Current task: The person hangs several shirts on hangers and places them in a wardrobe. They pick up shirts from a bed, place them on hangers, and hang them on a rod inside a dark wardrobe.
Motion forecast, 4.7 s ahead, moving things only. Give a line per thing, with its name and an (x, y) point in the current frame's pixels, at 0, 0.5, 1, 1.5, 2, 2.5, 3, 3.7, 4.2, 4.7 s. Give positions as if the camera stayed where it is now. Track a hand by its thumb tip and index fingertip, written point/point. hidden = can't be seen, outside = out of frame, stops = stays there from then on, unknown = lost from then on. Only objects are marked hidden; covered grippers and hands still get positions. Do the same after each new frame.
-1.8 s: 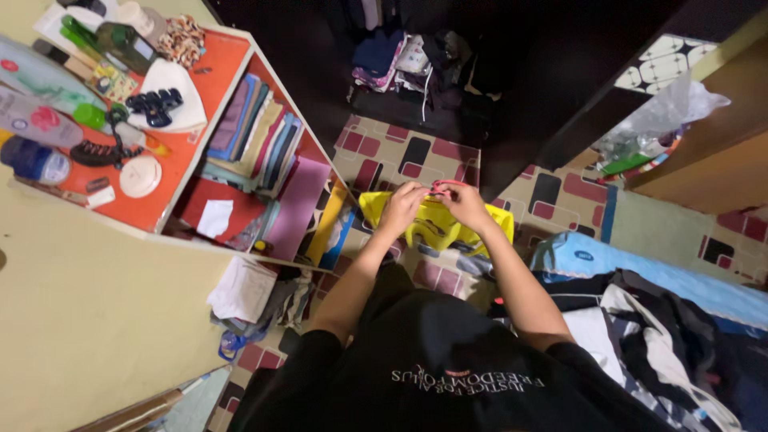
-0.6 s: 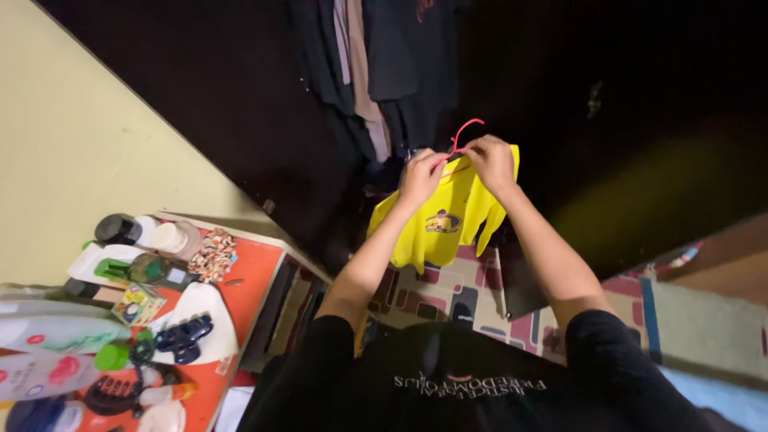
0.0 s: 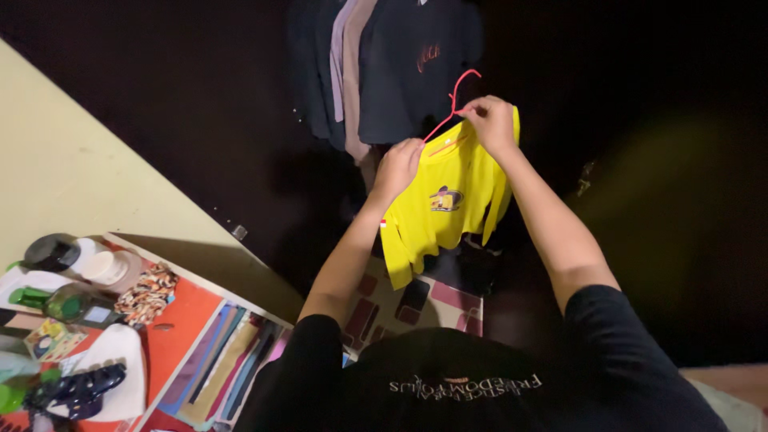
yellow long-sleeved shirt: (442, 198) (435, 172) (430, 151) (443, 126) (437, 112) (431, 91) (433, 84) (434, 87) stops
red hanger: (454, 113) (453, 76) (454, 53) (458, 16) outside outside outside outside outside outside
left hand: (420, 146)/(421, 143) (421, 109)/(422, 106) (425, 86)/(427, 84) (423, 67)/(423, 65) (414, 40)/(413, 38) (409, 22)/(408, 18) (408, 11)/(406, 6) (413, 6)/(412, 0) (414, 8)/(415, 2) (413, 15)/(413, 9)
right hand: (462, 114)/(468, 111) (457, 79)/(470, 64) (460, 56)/(463, 52) (464, 17)/(468, 14) (440, 9)/(442, 9) (413, 4)/outside outside outside outside outside

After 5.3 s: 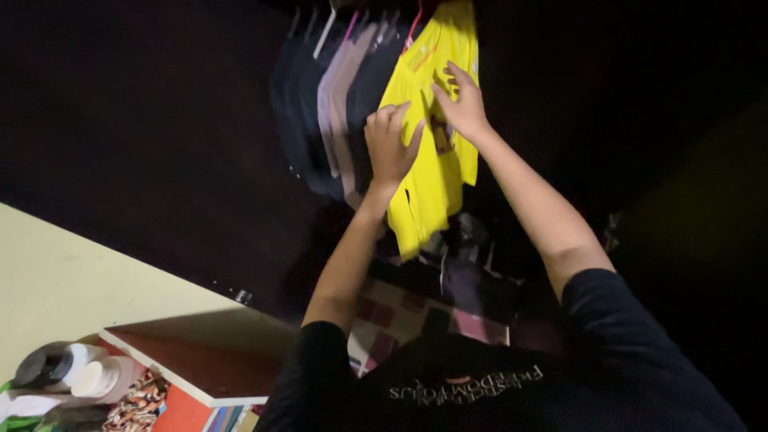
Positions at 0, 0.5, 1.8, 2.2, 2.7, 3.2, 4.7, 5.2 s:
left hand: (424, 124)/(407, 104) (438, 208)/(432, 199) (458, 257)/(454, 253) (498, 287)/(495, 282) (531, 330)/(529, 325) (546, 384)/(543, 381) outside outside
right hand: (435, 89)/(450, 63) (461, 181)/(469, 169) (485, 267)/(494, 257) (516, 300)/(527, 292) (544, 338)/(554, 331) (558, 409)/(571, 401) outside outside

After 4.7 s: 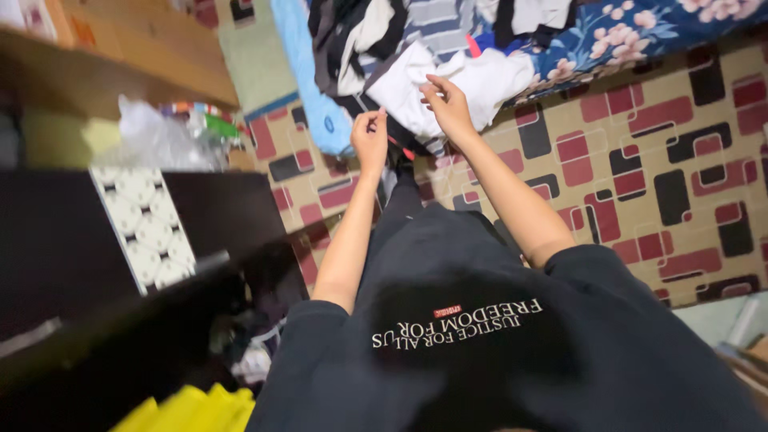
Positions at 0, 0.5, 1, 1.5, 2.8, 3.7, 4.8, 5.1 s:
left hand: (383, 112)/(381, 117) (420, 47)/(416, 52) (481, 41)/(475, 46) (578, 38)/(571, 43) outside outside outside outside
right hand: (425, 90)/(426, 76) (479, 41)/(483, 30) (532, 55)/(540, 45) (628, 59)/(634, 52) outside outside outside outside

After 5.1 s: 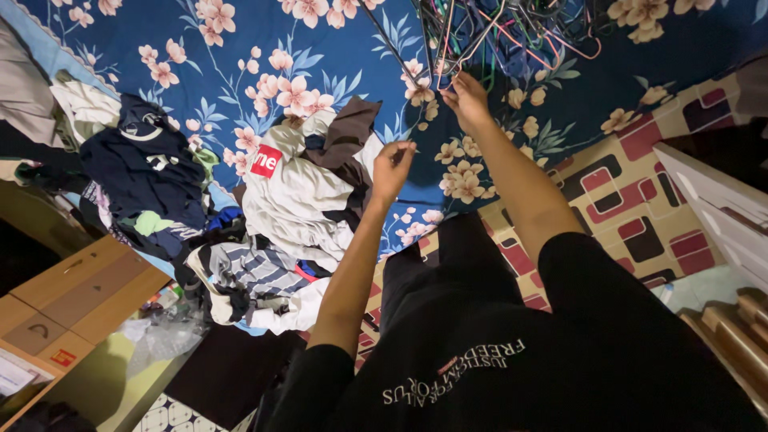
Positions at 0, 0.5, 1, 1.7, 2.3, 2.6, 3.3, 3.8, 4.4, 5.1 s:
pale pink hanger: (462, 38) (466, 37) (483, 54) (458, 60) (389, 212) (374, 298) (340, 400) outside (300, 410) (298, 341)
left hand: (413, 146)/(412, 147) (418, 151)/(414, 150) (417, 177)/(415, 174) (408, 190)/(407, 188) (391, 227)/(366, 209) (382, 259)/(373, 245) (347, 342)/(344, 336) (335, 378)/(332, 371) (318, 377)/(315, 372) (305, 328)/(300, 327)
right hand: (453, 77)/(450, 69) (458, 73)/(459, 66) (471, 98)/(470, 88) (478, 104)/(472, 97) (470, 184)/(461, 181) (454, 222)/(444, 221) (367, 312)/(366, 304) (342, 348)/(343, 342) (317, 312)/(327, 309) (302, 278)/(314, 280)

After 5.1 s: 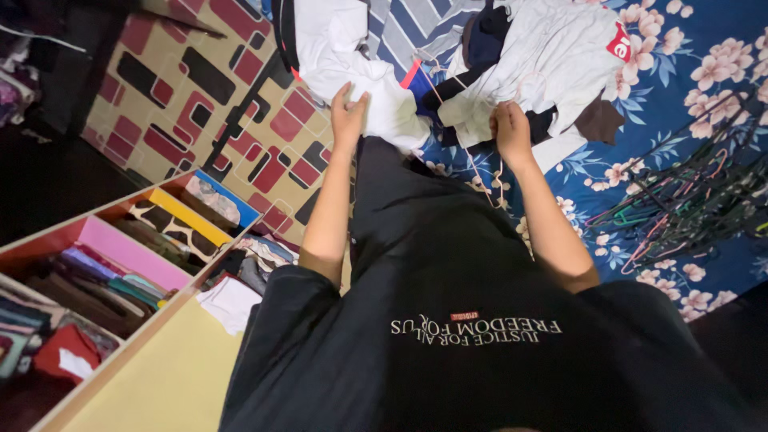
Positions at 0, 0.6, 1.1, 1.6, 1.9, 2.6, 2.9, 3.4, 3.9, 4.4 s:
pale pink hanger: (466, 130) (442, 89) (489, 77) (622, 117) (603, 108) (559, 88) (540, 44) (503, 27) (492, 29) (462, 80)
white printed shirt with dark sleeves: (366, 84) (360, 78) (403, 66) (495, 94) (553, 127) (529, 120) stops
grey and blue striped shirt: (414, 30) (414, 30) (414, 30) (414, 30) (414, 30) (414, 30) (414, 30) (357, 9) (386, 32) (386, 84)
left hand: (367, 96)/(350, 82) (357, 58)/(349, 69) (456, 82)/(456, 74) (497, 138)/(499, 119) (467, 143)/(466, 124) (439, 87)/(435, 70) (434, 13)/outside outside (419, 66)/(429, 57) (425, 135)/(433, 124)
right hand: (502, 106)/(495, 120) (477, 82)/(469, 94) (493, 74)/(487, 87) (600, 117)/(618, 98) (740, 171)/(756, 166) (600, 105)/(586, 115) (566, 55)/(549, 67) (529, 39)/(516, 47) (490, 50)/(488, 64) (438, 103)/(456, 103)

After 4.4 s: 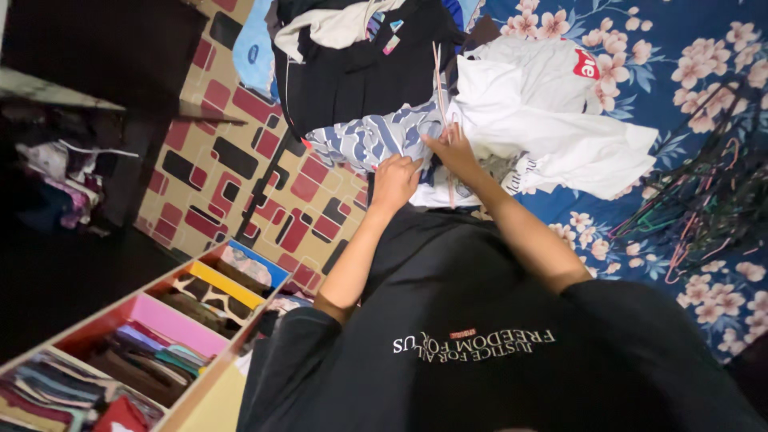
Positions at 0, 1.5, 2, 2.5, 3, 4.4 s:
pale pink hanger: (445, 120) (292, 231) (330, 208) (338, 207) (317, 207) (317, 222)
grey and blue striped shirt: (378, 136) (323, 226) (328, 215) (347, 208) (354, 244) (332, 232)
left hand: (418, 173)/(423, 162) (316, 295)/(312, 293) (288, 297)/(287, 288) (303, 290)/(302, 282) (312, 287)/(318, 279) (298, 296)/(295, 291)
right hand: (427, 143)/(444, 141) (294, 247)/(295, 238) (324, 214)/(326, 204) (331, 211)/(342, 207) (325, 188)/(333, 204) (306, 207)/(313, 220)

